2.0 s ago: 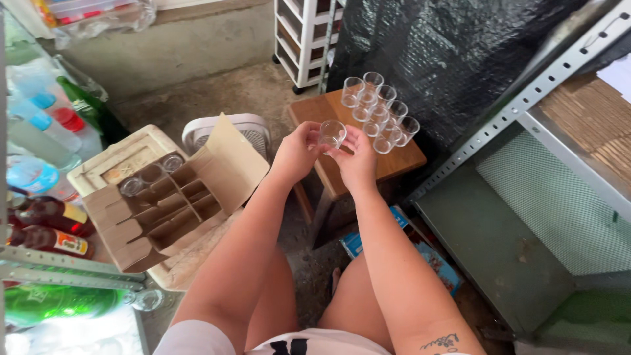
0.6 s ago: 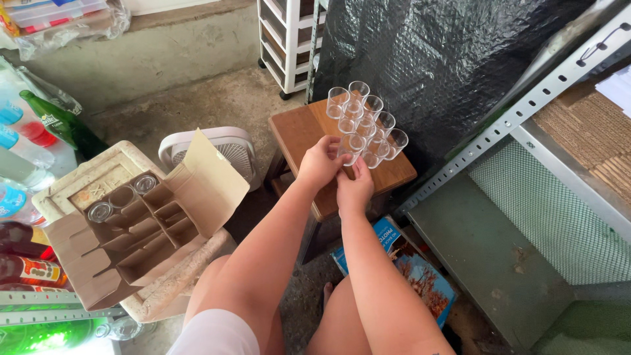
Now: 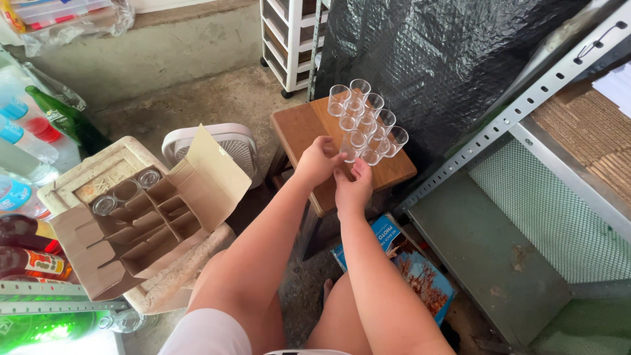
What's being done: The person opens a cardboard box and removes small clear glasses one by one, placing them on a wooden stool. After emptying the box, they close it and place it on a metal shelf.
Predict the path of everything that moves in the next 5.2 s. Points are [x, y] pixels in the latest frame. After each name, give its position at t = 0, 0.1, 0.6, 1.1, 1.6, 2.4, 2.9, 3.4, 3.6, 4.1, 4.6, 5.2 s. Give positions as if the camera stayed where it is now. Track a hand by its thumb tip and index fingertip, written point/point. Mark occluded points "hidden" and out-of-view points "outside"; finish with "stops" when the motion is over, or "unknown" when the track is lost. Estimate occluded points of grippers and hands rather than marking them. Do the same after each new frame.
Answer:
small clear glass: [149, 178] [149, 178] [149, 178] [149, 178] [149, 178] [151, 186] [148, 183] [137, 181] [135, 179] [134, 173] [213, 157] [300, 153]
left hand: [346, 156]/[331, 141] [339, 159]/[325, 143] [273, 190]/[267, 177] [166, 216]/[159, 211] [118, 203]/[120, 199] [133, 190]/[135, 186] [136, 190]/[139, 186] [128, 189]/[130, 182] [125, 184]/[125, 181] [115, 169]/[146, 182] [218, 168]/[197, 154] [307, 169]/[291, 142]
right hand: [335, 169]/[357, 159] [335, 168]/[352, 160] [281, 194]/[284, 189] [220, 224]/[219, 220] [172, 209]/[171, 205] [147, 196]/[154, 178] [142, 196]/[153, 178] [126, 194]/[139, 179] [125, 191]/[135, 174] [130, 189]/[142, 161] [213, 178]/[225, 155] [300, 179]/[311, 158]

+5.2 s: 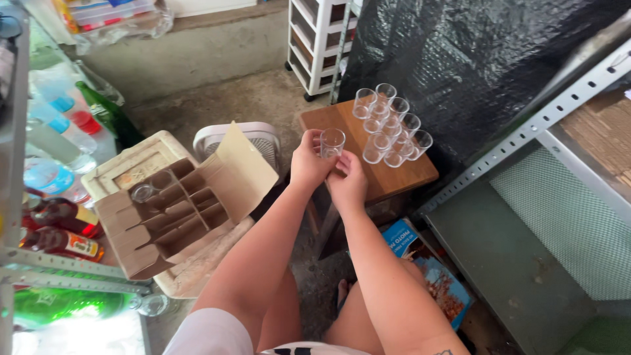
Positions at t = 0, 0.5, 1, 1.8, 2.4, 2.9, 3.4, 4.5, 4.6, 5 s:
small clear glass: [331, 144] [347, 140] [359, 135] [364, 133] stops
left hand: [338, 159]/[324, 134] [349, 153]/[339, 131] [361, 147]/[347, 133] [356, 147]/[351, 136] [346, 148]/[345, 143] [298, 162]/[299, 156] [208, 188]/[206, 182] [151, 196]/[152, 187] [158, 197]/[153, 187] [164, 195]/[151, 185]
right hand: [329, 170]/[341, 150] [336, 169]/[353, 147] [347, 168]/[362, 144] [350, 167]/[360, 144] [338, 170]/[353, 146] [290, 176]/[294, 150] [202, 198]/[195, 180] [177, 179]/[170, 176] [178, 181]/[171, 176] [172, 190]/[168, 173]

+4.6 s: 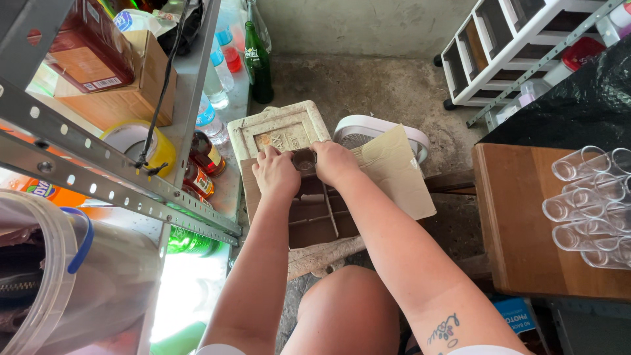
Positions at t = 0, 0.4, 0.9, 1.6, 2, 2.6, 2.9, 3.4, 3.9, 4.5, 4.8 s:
small clear glass: [305, 165] [306, 165] [322, 141] [483, 190] [541, 221] [570, 225] [561, 221] [558, 219] [555, 216] [549, 221] [549, 221]
left hand: [295, 171]/[292, 158] [303, 173]/[294, 157] [319, 157]/[309, 133] [472, 201]/[463, 175] [532, 228]/[520, 203] [560, 228]/[550, 207] [550, 226]/[540, 205] [549, 226]/[537, 205] [549, 225]/[530, 206] [482, 226]/[474, 208] [389, 199]/[384, 189]
right hand: [320, 163]/[313, 153] [313, 171]/[314, 151] [324, 158]/[334, 130] [467, 201]/[501, 179] [526, 228]/[557, 219] [541, 238]/[581, 227] [529, 237]/[563, 226] [524, 235]/[561, 227] [516, 235]/[549, 226] [502, 232]/[508, 230] [448, 215]/[452, 211]

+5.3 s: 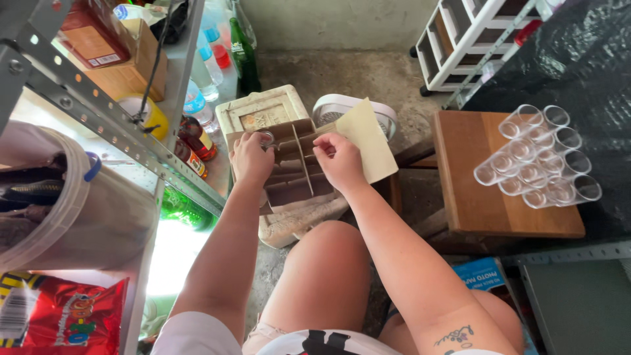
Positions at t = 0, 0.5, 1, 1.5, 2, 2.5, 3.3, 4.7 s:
small clear glass: [265, 140] [265, 140] [268, 138] [279, 119] [369, 124] [466, 142] [511, 196] [506, 191]
left hand: [272, 150]/[267, 142] [265, 152]/[254, 141] [264, 151]/[259, 139] [286, 130]/[273, 108] [369, 142]/[369, 111] [458, 161]/[431, 125] [494, 209]/[495, 176] [487, 202]/[483, 185]
right hand: [316, 149]/[316, 144] [283, 148]/[281, 136] [278, 143]/[277, 137] [290, 130]/[289, 110] [368, 131]/[380, 112] [469, 149]/[483, 140] [493, 207]/[517, 195] [481, 208]/[505, 193]

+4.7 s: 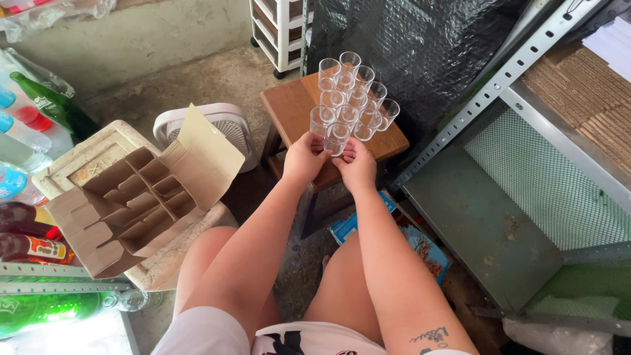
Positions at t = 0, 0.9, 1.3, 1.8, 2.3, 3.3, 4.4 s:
cardboard box with dividers: [140, 202] [139, 205] [142, 204] [145, 202] [136, 202] [152, 195] [157, 190]
left hand: [331, 154]/[322, 141] [80, 201]/[55, 202] [80, 229]/[64, 242] [95, 224]/[82, 226] [74, 228]/[72, 226] [125, 210]/[115, 199] [142, 206]/[108, 204]
right hand: [333, 160]/[345, 139] [284, 152]/[288, 138] [225, 171]/[243, 139] [222, 171]/[216, 152] [162, 183]/[147, 164] [161, 194]/[147, 180] [173, 200]/[175, 190]

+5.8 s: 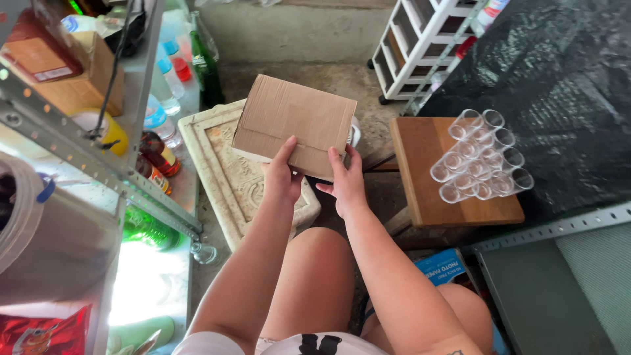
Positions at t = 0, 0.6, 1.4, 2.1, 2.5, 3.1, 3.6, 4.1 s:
cardboard box with dividers: [295, 126] [413, 137] [555, 208] outside outside outside outside outside
left hand: [296, 136]/[275, 151] [360, 147]/[358, 129] [489, 233]/[497, 177] outside outside outside outside outside
right hand: [332, 145]/[346, 145] [456, 176]/[464, 173] [607, 264]/[613, 251] outside outside outside outside outside

